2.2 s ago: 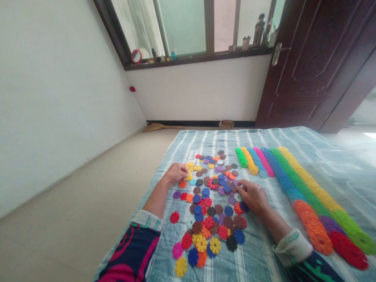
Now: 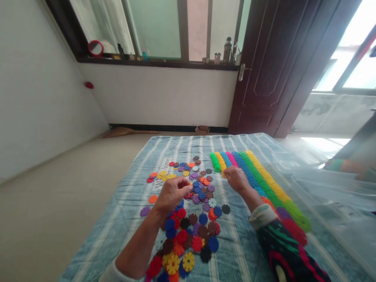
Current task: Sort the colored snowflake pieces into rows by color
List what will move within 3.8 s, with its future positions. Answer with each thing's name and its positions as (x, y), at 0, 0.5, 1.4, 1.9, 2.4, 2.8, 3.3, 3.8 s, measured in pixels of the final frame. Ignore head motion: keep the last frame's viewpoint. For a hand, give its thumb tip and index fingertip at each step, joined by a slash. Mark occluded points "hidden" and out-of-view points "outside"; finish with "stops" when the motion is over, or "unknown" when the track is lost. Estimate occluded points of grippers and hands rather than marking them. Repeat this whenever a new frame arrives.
yellow snowflake piece: (163, 175) (163, 175) (163, 175) (160, 185) (162, 185) (184, 187) (209, 186) hidden
yellow snowflake piece: (171, 178) (171, 178) (171, 178) (171, 180) (182, 176) (187, 185) (211, 186) hidden
left hand: (192, 187)/(190, 190) (152, 182)/(155, 184) (158, 182)/(161, 180) (163, 185)/(165, 183) (163, 189)/(162, 187) (188, 191)/(185, 187) (210, 194)/(208, 187) (221, 181)/(221, 177)
right hand: (226, 174)/(223, 176) (227, 174)/(224, 175) (176, 178)/(178, 181) (174, 184)/(175, 178) (184, 179)/(183, 178) (186, 189)/(191, 187) (211, 190)/(209, 190) unknown

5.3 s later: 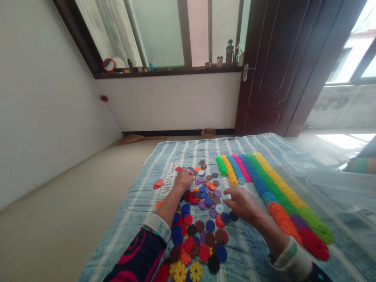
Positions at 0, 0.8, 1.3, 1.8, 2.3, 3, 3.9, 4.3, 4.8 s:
yellow snowflake piece: hidden (184, 180) (183, 182) (182, 178) (182, 174) (187, 175) (190, 175) (203, 199) (223, 203)
yellow snowflake piece: hidden (201, 174) (201, 174) (201, 174) (196, 174) (196, 171) (197, 177) (205, 199) (223, 202)
left hand: (194, 179)/(196, 181) (184, 182)/(185, 179) (181, 184)/(186, 181) (181, 177)/(181, 175) (183, 178)/(182, 176) (188, 178)/(188, 177) (194, 177)/(189, 177) (206, 202)/(199, 201) (228, 212)/(226, 208)
right hand: (226, 199)/(223, 195) (220, 198)/(219, 200) (216, 203)/(215, 209) (206, 195)/(204, 197) (197, 179)/(199, 179) (198, 173)/(198, 171) (200, 179)/(201, 182) (204, 200)/(206, 199) (221, 206)/(224, 206)

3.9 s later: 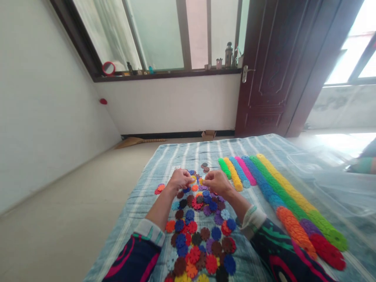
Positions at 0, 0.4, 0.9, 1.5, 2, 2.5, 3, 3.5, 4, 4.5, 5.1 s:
yellow snowflake piece: (193, 179) (210, 204) (231, 209) (240, 185) (240, 188) (243, 191) stops
yellow snowflake piece: (201, 181) (211, 204) (231, 208) (241, 186) (241, 189) (243, 192) stops
red snowflake piece: hidden hidden hidden hidden hidden hidden (178, 219) (178, 219) (178, 219) (179, 217) (233, 230)
black snowflake piece: (241, 220) (241, 220) (241, 220) (241, 220) (241, 220) (237, 225) (233, 232) (233, 244) (234, 246) (231, 241) (233, 240)
black snowflake piece: (183, 204) hidden hidden hidden hidden hidden (189, 202) (171, 208) (170, 211) (172, 213) (174, 215)
left hand: (197, 180)/(192, 181) (212, 208)/(204, 206) (236, 218)/(233, 214) (203, 213)/(199, 210) (188, 211)/(188, 213) (203, 200)/(202, 199) (189, 206)/(189, 200) (182, 214)/(179, 208) (172, 215)/(174, 207) (179, 221)/(175, 226) (234, 235)/(231, 241)
right hand: (204, 183)/(205, 186) (210, 205)/(212, 204) (228, 211)/(230, 211) (243, 187)/(239, 187) (243, 188)/(239, 183) (232, 208)/(231, 209) (233, 235)/(230, 238) (238, 242)/(232, 243) (239, 241)/(234, 243) (238, 238)/(232, 237) (234, 233)/(230, 235)

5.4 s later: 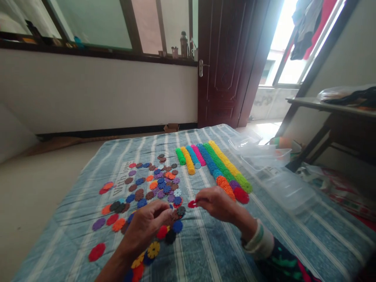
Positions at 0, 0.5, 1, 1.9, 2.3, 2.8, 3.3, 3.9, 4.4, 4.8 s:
red snowflake piece: (192, 204) (243, 201) (247, 204) stops
black snowflake piece: (170, 236) (170, 236) (170, 236) (178, 237) stops
left hand: (173, 210)/(171, 217) (156, 221)/(153, 230) (127, 246)/(128, 248) (132, 234)/(133, 225) (129, 234)/(129, 228) (132, 233)/(135, 229) (165, 235)/(167, 232) (161, 234)/(163, 231) (166, 239)/(169, 234) (172, 233)/(175, 224)
right hand: (198, 203)/(195, 209) (248, 198)/(244, 200) (206, 221)/(206, 224) (175, 227)/(175, 233) (188, 214)/(188, 220) (185, 217)/(183, 218) (185, 216)/(184, 219) (184, 216)/(182, 214) (191, 212)/(190, 211) (189, 215)/(191, 216)

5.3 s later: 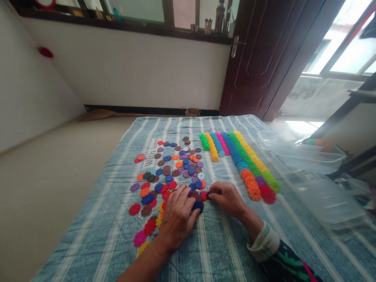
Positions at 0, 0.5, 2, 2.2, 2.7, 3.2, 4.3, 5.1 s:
black snowflake piece: (209, 194) (209, 196) (199, 203) (199, 204) (205, 197) (201, 201) (196, 210) (196, 209)
black snowflake piece: (199, 211) (199, 211) (198, 206) (199, 206) (206, 197) (201, 201) (197, 210) (197, 209)
black snowflake piece: (176, 195) (176, 195) (176, 195) (176, 195) (176, 195) (176, 198) (147, 180) (153, 181)
dark blue snowflake piece: (199, 206) (189, 201) hidden hidden hidden hidden hidden hidden
left hand: (195, 208)/(196, 202) (186, 201)/(187, 202) (194, 205)/(199, 203) (196, 207)/(201, 206) (172, 195)/(174, 194) (172, 202)/(174, 197) (147, 184)/(145, 181) (153, 184)/(152, 183)
right hand: (210, 196)/(210, 197) (211, 196)/(211, 198) (199, 206)/(199, 204) (198, 208)/(196, 204) (206, 198)/(207, 198) (201, 202)/(202, 202) (196, 209)/(197, 208) (196, 209)/(196, 207)

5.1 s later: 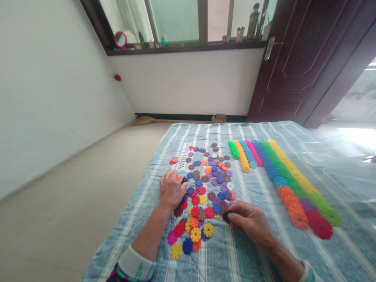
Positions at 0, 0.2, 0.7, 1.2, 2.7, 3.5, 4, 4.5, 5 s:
black snowflake piece: (226, 217) (226, 216) (229, 199) (210, 185) (221, 191) (259, 160) (259, 163) (258, 167) hidden
black snowflake piece: (226, 217) (226, 216) (229, 199) (210, 185) (221, 191) (259, 160) (259, 163) (258, 167) hidden
black snowflake piece: (184, 180) (184, 180) (187, 179) (191, 177) (221, 191) (259, 160) (259, 163) (258, 167) hidden
black snowflake piece: (184, 180) (184, 180) (187, 179) (191, 177) (221, 191) (259, 160) (259, 163) (258, 167) hidden
left hand: (185, 183)/(184, 182) (184, 181)/(185, 182) (181, 178)/(183, 183) (186, 175)/(192, 175) (224, 192)/(225, 189) (226, 201)/(228, 210) (224, 200)/(228, 206) (181, 173)/(182, 171) (178, 173)/(179, 174)
right hand: (226, 216)/(226, 215) (227, 215)/(226, 215) (230, 198)/(231, 198) (212, 185)/(212, 183) (224, 198)/(222, 200) (262, 160)/(257, 162) (263, 160)/(256, 159) (239, 152)/(235, 153) (211, 144)/(212, 144)

